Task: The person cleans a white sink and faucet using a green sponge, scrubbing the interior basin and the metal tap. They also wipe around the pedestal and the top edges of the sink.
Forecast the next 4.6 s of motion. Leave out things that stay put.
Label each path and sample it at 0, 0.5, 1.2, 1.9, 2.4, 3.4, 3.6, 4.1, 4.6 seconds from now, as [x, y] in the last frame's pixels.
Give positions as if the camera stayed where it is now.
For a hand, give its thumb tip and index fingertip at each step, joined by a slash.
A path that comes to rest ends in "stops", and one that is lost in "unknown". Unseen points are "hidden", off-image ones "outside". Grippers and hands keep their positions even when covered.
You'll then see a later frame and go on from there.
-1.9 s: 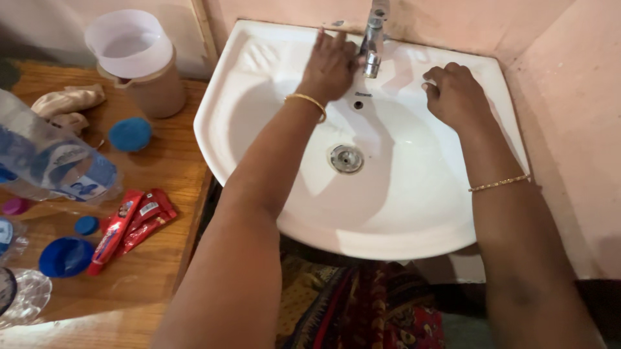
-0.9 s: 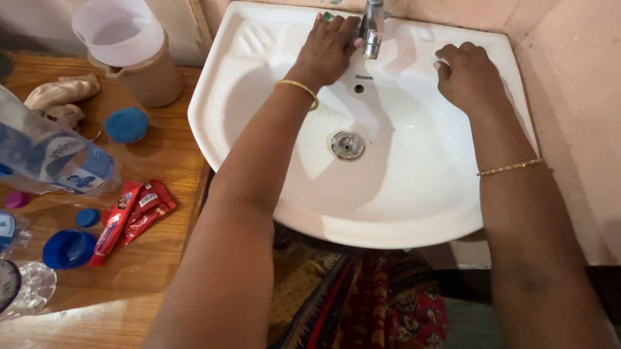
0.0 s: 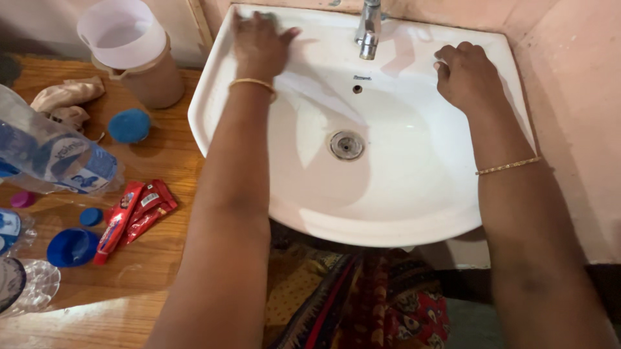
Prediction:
green scrub sponge: [260, 24] [246, 20] [223, 52] [245, 26] [264, 27] [383, 59] [368, 64] [417, 41] [433, 36]
left hand: [299, 27]/[269, 11] [292, 30]/[252, 18] [266, 76]/[229, 41] [296, 45]/[252, 37] [311, 43]/[273, 30] [398, 106]/[398, 55] [355, 107]/[371, 75] [336, 74]/[346, 39] [335, 74]/[346, 39]
right hand: [441, 64]/[441, 57] [442, 65]/[443, 57] [443, 67]/[443, 58] [445, 66]/[444, 57] [444, 66]/[444, 57] [400, 75]/[391, 41] [381, 83]/[376, 54] [422, 64]/[406, 38] [409, 48]/[421, 33]

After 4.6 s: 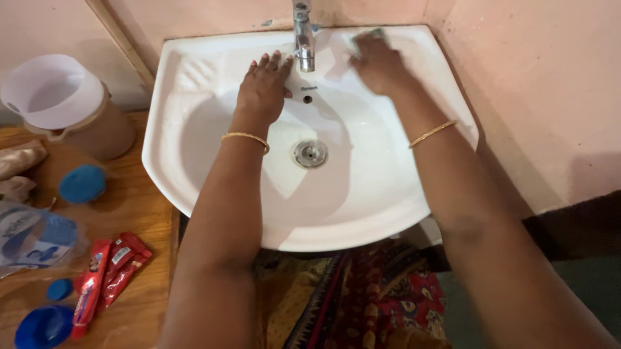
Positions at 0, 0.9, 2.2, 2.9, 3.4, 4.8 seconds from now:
green scrub sponge: [370, 40] [374, 44] [361, 34] [448, 91] [445, 97] [417, 50]
left hand: [287, 90]/[289, 56] [286, 91]/[287, 55] [287, 92]/[287, 56] [291, 93]/[281, 54] [273, 90]/[249, 56] [271, 92]/[259, 59]
right hand: [351, 55]/[358, 38] [345, 52]/[361, 48] [337, 63]/[355, 32] [407, 122]/[437, 84] [400, 126]/[433, 88] [391, 50]/[404, 44]

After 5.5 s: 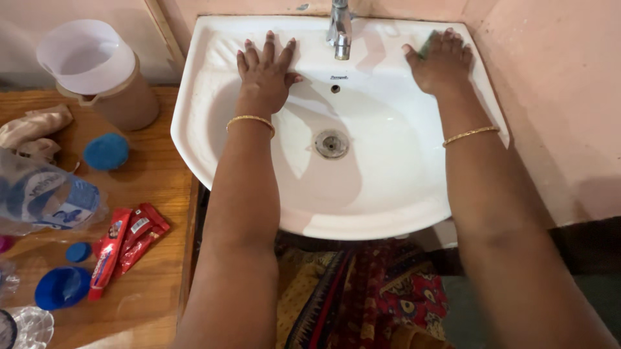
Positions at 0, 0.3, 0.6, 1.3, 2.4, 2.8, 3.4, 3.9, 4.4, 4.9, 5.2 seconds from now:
green scrub sponge: [439, 44] [349, 64] [424, 49] [410, 46] [359, 50] [418, 45] [421, 40] [456, 30] [447, 29] [440, 29] [406, 23]
right hand: [402, 50]/[437, 31] [321, 95]/[347, 48] [380, 61]/[414, 40] [369, 58]/[409, 28] [344, 67]/[360, 36] [389, 45]/[421, 31] [394, 43]/[419, 28] [424, 39]/[455, 12] [413, 38]/[439, 16] [410, 32]/[432, 21] [371, 47]/[396, 17]

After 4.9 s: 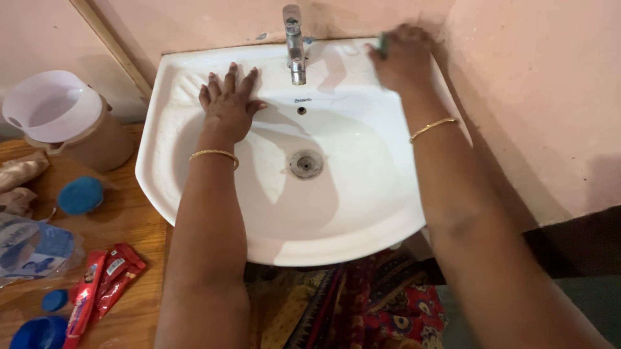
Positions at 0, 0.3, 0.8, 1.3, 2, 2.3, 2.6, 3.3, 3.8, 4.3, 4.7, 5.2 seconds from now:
green scrub sponge: [396, 42] [362, 40] [408, 47] [433, 111] [329, 241] [424, 184] [381, 223] [368, 251] [234, 221] [245, 227] [179, 174] [181, 169]
left hand: [264, 103]/[254, 69] [266, 103]/[254, 69] [265, 102]/[254, 67] [247, 113]/[234, 96] [287, 213]/[263, 199] [287, 214]/[258, 194] [326, 205]/[297, 167] [368, 256]/[369, 235] [252, 234]/[250, 212] [261, 235]/[273, 221] [192, 180]/[172, 150] [195, 176]/[172, 145]
right hand: [367, 48]/[388, 35] [331, 66]/[353, 35] [376, 68]/[405, 40] [394, 151]/[425, 108] [319, 282]/[323, 232] [433, 198]/[414, 191] [394, 228]/[381, 206] [384, 159]/[387, 162] [381, 162]/[388, 161] [387, 173]/[382, 159] stops

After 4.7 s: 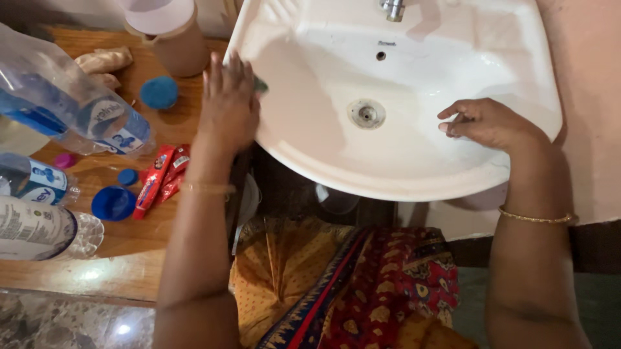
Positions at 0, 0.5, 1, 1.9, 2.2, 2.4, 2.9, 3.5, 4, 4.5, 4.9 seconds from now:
green scrub sponge: [247, 83] [249, 81] outside outside outside [329, 2] [293, 30] [294, 58] [308, 50] [331, 40] [345, 51]
left hand: [257, 93]/[246, 59] [260, 91]/[246, 56] [286, 4]/outside outside outside [347, 23]/[342, 8] [300, 68]/[305, 20] [293, 96]/[302, 59] [297, 85]/[316, 49] [305, 76]/[333, 46] [320, 86]/[348, 57]
right hand: [443, 132]/[441, 121] [443, 133]/[440, 122] [441, 130]/[443, 130] [443, 125]/[447, 125] stops

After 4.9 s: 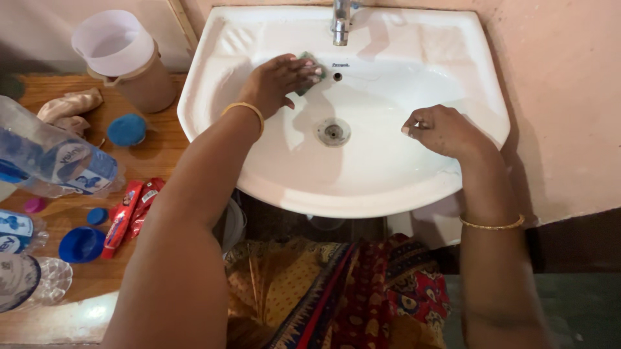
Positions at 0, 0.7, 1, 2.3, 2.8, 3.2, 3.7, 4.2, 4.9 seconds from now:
green scrub sponge: [309, 73] [334, 75] [342, 78] [300, 83] [404, 90] [337, 75] [264, 80] [339, 73] [443, 83]
left hand: [288, 107]/[312, 78] [315, 111]/[341, 82] [324, 112]/[348, 82] [287, 111]/[307, 87] [379, 112]/[406, 93] [314, 99]/[330, 71] [262, 111]/[275, 80] [323, 108]/[342, 79] [453, 111]/[458, 77]
right hand: [406, 132]/[409, 130] [405, 133]/[407, 132] [406, 131]/[407, 130] [408, 131]/[411, 129] [410, 129]/[411, 125] [412, 127]/[414, 125] [410, 133]/[412, 130] [419, 116]/[419, 113] [518, 52]/[491, 76]

